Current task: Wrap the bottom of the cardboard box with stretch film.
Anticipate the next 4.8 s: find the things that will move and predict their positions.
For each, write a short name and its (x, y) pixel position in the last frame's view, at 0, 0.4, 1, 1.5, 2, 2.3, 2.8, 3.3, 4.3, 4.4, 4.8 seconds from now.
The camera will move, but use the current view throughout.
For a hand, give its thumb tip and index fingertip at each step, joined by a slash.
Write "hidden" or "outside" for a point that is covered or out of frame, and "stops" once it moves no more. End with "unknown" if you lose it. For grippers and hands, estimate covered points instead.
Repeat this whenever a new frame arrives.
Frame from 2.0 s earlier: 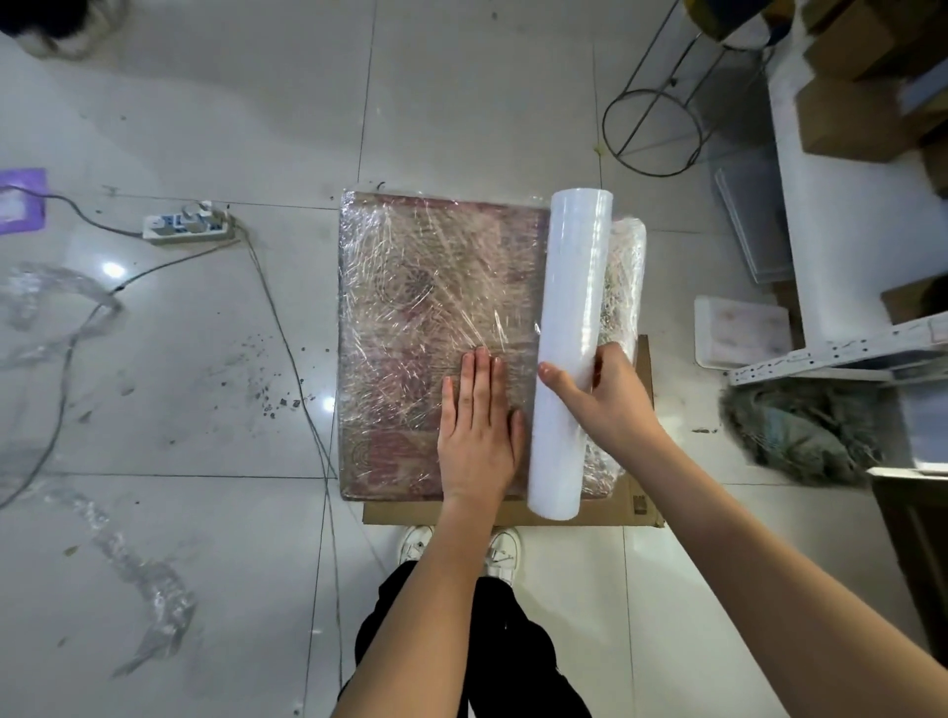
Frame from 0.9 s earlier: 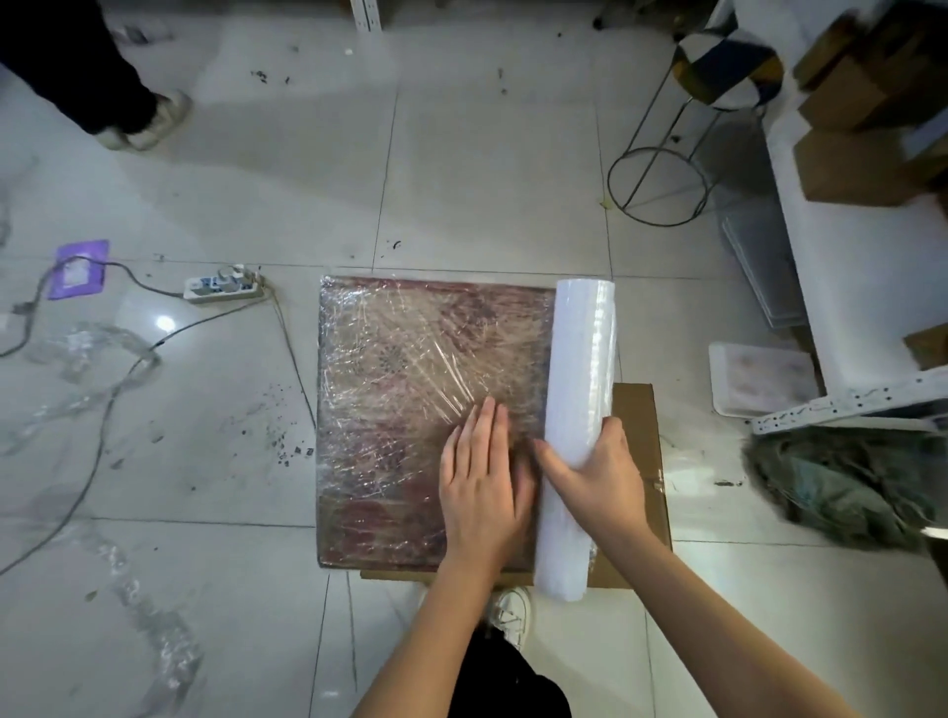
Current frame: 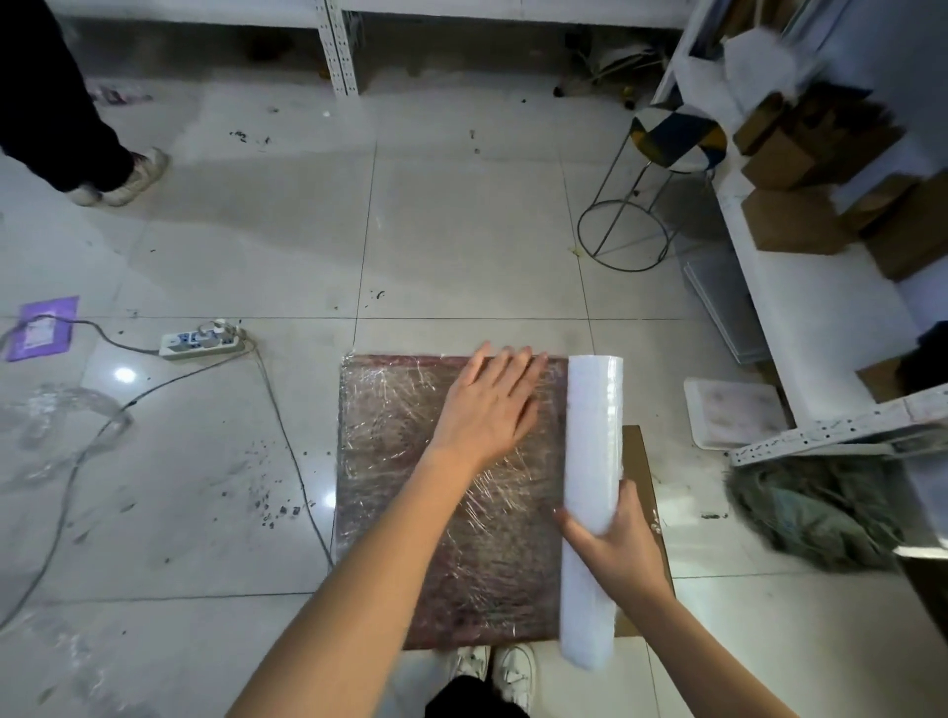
roll of stretch film: (591, 506) (589, 508) (597, 510) (583, 507) (647, 514) (645, 506) (648, 487) (646, 494) (643, 474) (642, 477) (638, 467)
film-wrapped cardboard box: (467, 500) (462, 500) (473, 497) (469, 494) (486, 511) (482, 508) (481, 494) (483, 502) (484, 481) (482, 482) (478, 474)
left hand: (530, 396)/(526, 355) (408, 347)/(395, 367) (451, 334)/(417, 307) (534, 386)/(501, 358) (537, 403)/(497, 372) (534, 399)/(494, 368) (535, 391)/(495, 359) (614, 416)/(598, 361) (618, 393)/(590, 341) (601, 423)/(576, 373) (594, 430)/(568, 384)
right hand: (554, 514)/(600, 491) (550, 515)/(595, 491) (559, 517)/(604, 493) (553, 515)/(597, 494) (597, 521)/(652, 493) (620, 494)/(635, 481) (619, 469)/(647, 462) (657, 455)/(645, 458) (644, 431)/(645, 462) (643, 436)/(639, 465) (642, 425)/(636, 446)

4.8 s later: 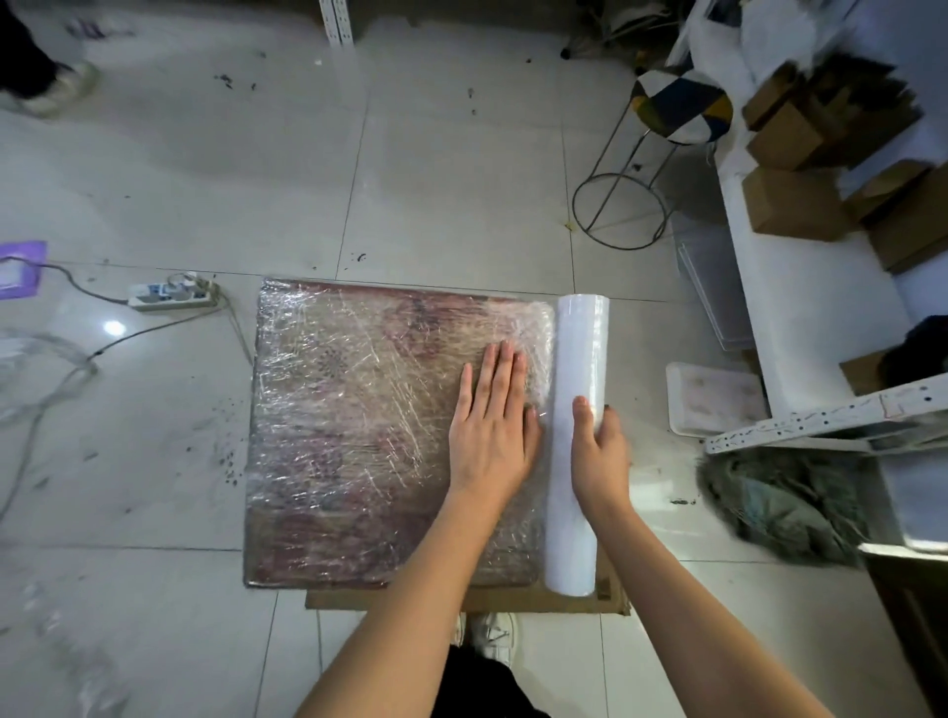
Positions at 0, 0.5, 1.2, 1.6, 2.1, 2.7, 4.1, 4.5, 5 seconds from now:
roll of stretch film: (575, 441) (577, 438) (580, 430) (582, 417) (573, 421) (576, 444) (507, 483) (513, 485) (503, 483)
film-wrapped cardboard box: (400, 438) (401, 435) (406, 421) (410, 408) (399, 413) (396, 439) (433, 498) (416, 498) (408, 504)
left hand: (528, 399)/(506, 349) (537, 461)/(519, 403) (494, 485)/(474, 432) (539, 520)/(531, 458) (383, 496)/(355, 450) (479, 474)/(433, 432) (453, 475)/(419, 406) (436, 467)/(406, 409) (466, 468)/(370, 421)
right hand: (581, 397)/(578, 420) (580, 398)/(575, 424) (564, 408)/(577, 404) (564, 393)/(580, 393) (556, 398)/(576, 394) (543, 428)/(569, 414) (477, 492)/(506, 451) (478, 486)/(524, 457) (455, 497)/(511, 451)

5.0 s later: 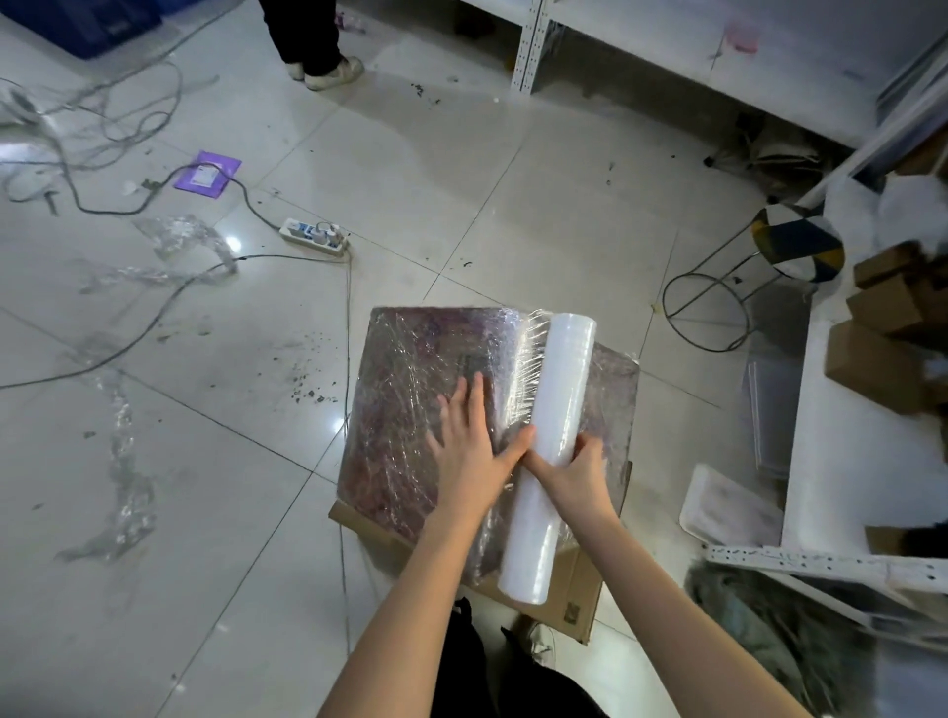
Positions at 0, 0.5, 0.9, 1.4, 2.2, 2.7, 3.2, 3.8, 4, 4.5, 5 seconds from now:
roll of stretch film: (550, 452) (544, 451) (568, 436) (537, 410) (488, 353) (476, 345) (490, 327) (485, 339) (475, 345) (444, 347) (394, 374)
film-wrapped cardboard box: (483, 434) (506, 436) (515, 431) (480, 402) (455, 359) (459, 344) (457, 331) (447, 338) (444, 342) (433, 344) (403, 361)
left hand: (534, 424)/(476, 371) (526, 426)/(470, 373) (544, 411)/(478, 378) (493, 389)/(433, 356) (441, 336)/(378, 320) (430, 320)/(376, 290) (444, 306)/(405, 281) (416, 323)/(378, 292) (397, 333)/(356, 305) (400, 337)/(370, 300) (336, 378)/(273, 364)
right hand: (516, 444)/(562, 435) (526, 458)/(546, 435) (550, 439)/(569, 411) (504, 425)/(541, 384) (453, 365)/(486, 318) (452, 348)/(466, 326) (458, 338)/(487, 306) (457, 346)/(477, 321) (447, 352)/(466, 328) (414, 349)/(439, 326) (362, 382)/(388, 351)

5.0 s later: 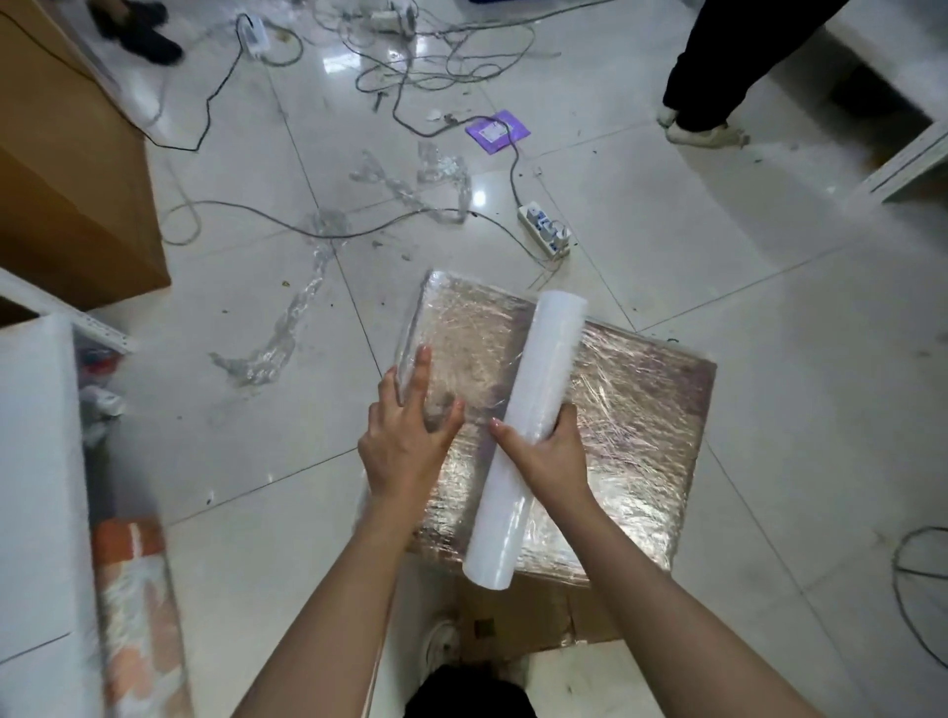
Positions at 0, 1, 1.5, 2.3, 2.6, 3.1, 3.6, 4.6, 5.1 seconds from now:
roll of stretch film: (526, 435) (436, 435) (466, 450) (553, 454) (558, 450) (559, 431) (559, 446) (595, 442) (615, 449)
film-wrapped cardboard box: (545, 432) (477, 438) (498, 445) (573, 443) (575, 437) (574, 425) (575, 433) stops
left hand: (464, 399)/(418, 343) (349, 421)/(331, 392) (377, 440)/(346, 426) (450, 437)/(427, 411) (457, 428)/(427, 402) (481, 472)/(453, 431) (478, 483)/(452, 443) (525, 481)/(506, 436) (528, 489)/(513, 441)
right hand: (487, 420)/(537, 403) (394, 433)/(451, 408) (422, 449)/(471, 413) (504, 456)/(562, 418) (518, 426)/(566, 423) (531, 410)/(561, 402) (534, 459)/(566, 426) (557, 436)/(603, 413) (574, 457)/(617, 427)

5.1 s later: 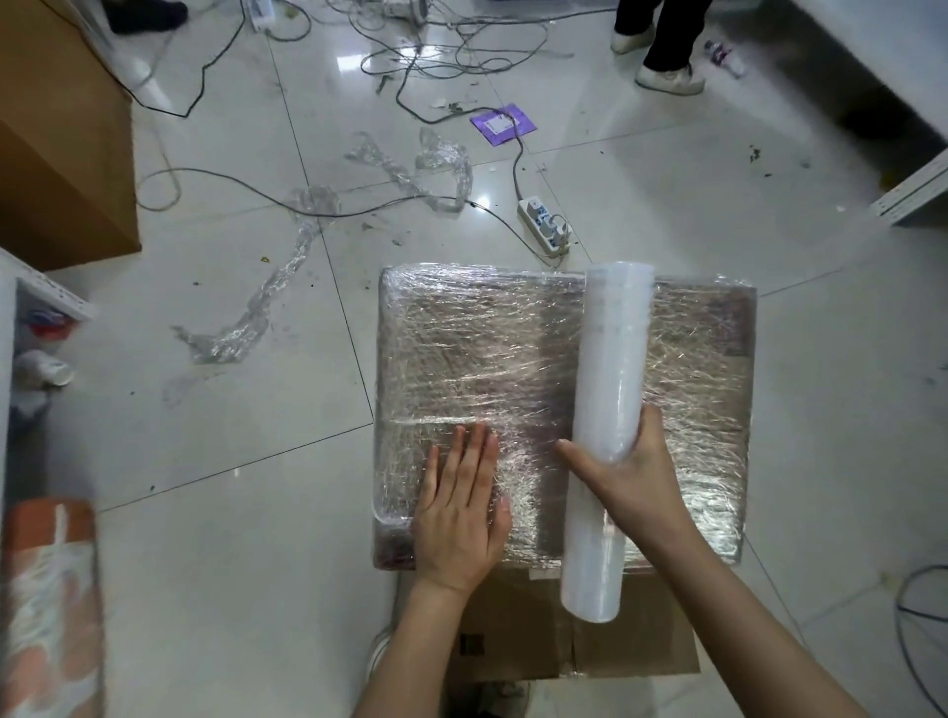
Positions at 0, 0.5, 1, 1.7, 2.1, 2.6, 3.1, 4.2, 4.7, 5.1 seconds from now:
roll of stretch film: (606, 437) (622, 440) (624, 425) (643, 430) (657, 433) (655, 426) (657, 425) (658, 436) (656, 419) (657, 439)
film-wrapped cardboard box: (566, 419) (568, 423) (566, 408) (569, 411) (571, 417) (574, 411) (574, 410) (588, 419) (564, 410) (564, 427)
left hand: (498, 481)/(484, 421) (513, 484)/(490, 426) (544, 479)/(522, 417) (553, 444)/(532, 387) (554, 442)/(530, 388) (485, 379)/(462, 325) (571, 322)/(547, 262) (586, 357)/(563, 294) (571, 398)/(550, 345) (573, 417)/(555, 361)
right hand: (555, 444)/(610, 412) (578, 434)/(636, 415) (586, 434)/(630, 417) (600, 429)/(665, 410) (621, 411)/(676, 410) (632, 401)/(674, 413) (634, 400)/(672, 416) (635, 414)/(666, 424) (632, 400)/(667, 421) (624, 434)/(664, 431)

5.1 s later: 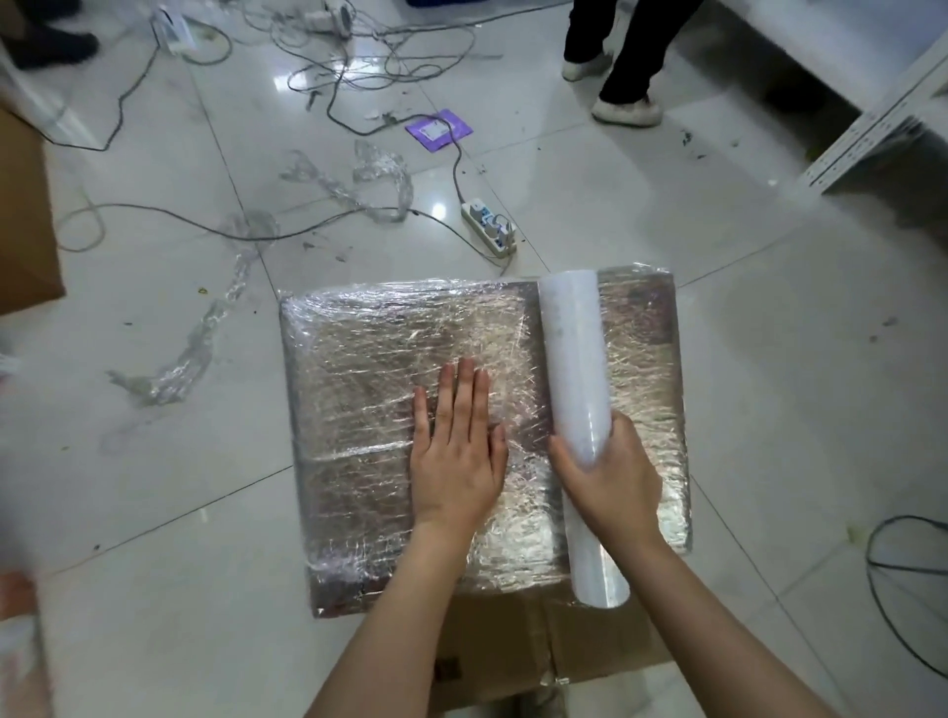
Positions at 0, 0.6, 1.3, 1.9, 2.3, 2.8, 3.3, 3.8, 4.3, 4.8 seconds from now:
roll of stretch film: (584, 434) (613, 457) (628, 435) (640, 426) (662, 429) (655, 409) (669, 407) (704, 416) stops
film-wrapped cardboard box: (489, 434) (508, 443) (507, 432) (494, 422) (482, 431) (473, 411) (476, 425) (483, 430) (488, 433) (490, 435)
left hand: (497, 422)/(472, 366) (498, 433)/(470, 380) (508, 422)/(462, 367) (537, 458)/(506, 408) (548, 470)/(510, 412) (537, 479)/(503, 426) (542, 492)/(505, 440) (544, 496)/(509, 444) (553, 499)/(510, 447) (617, 493)/(602, 427)
right hand: (549, 434)/(592, 424) (562, 461)/(618, 413) (606, 426)/(620, 409) (604, 425)/(655, 409) (634, 409)/(686, 392) (642, 386)/(675, 364) (642, 396)/(692, 363) (683, 431)/(716, 409) (677, 403)/(729, 374) (672, 403)/(711, 413)

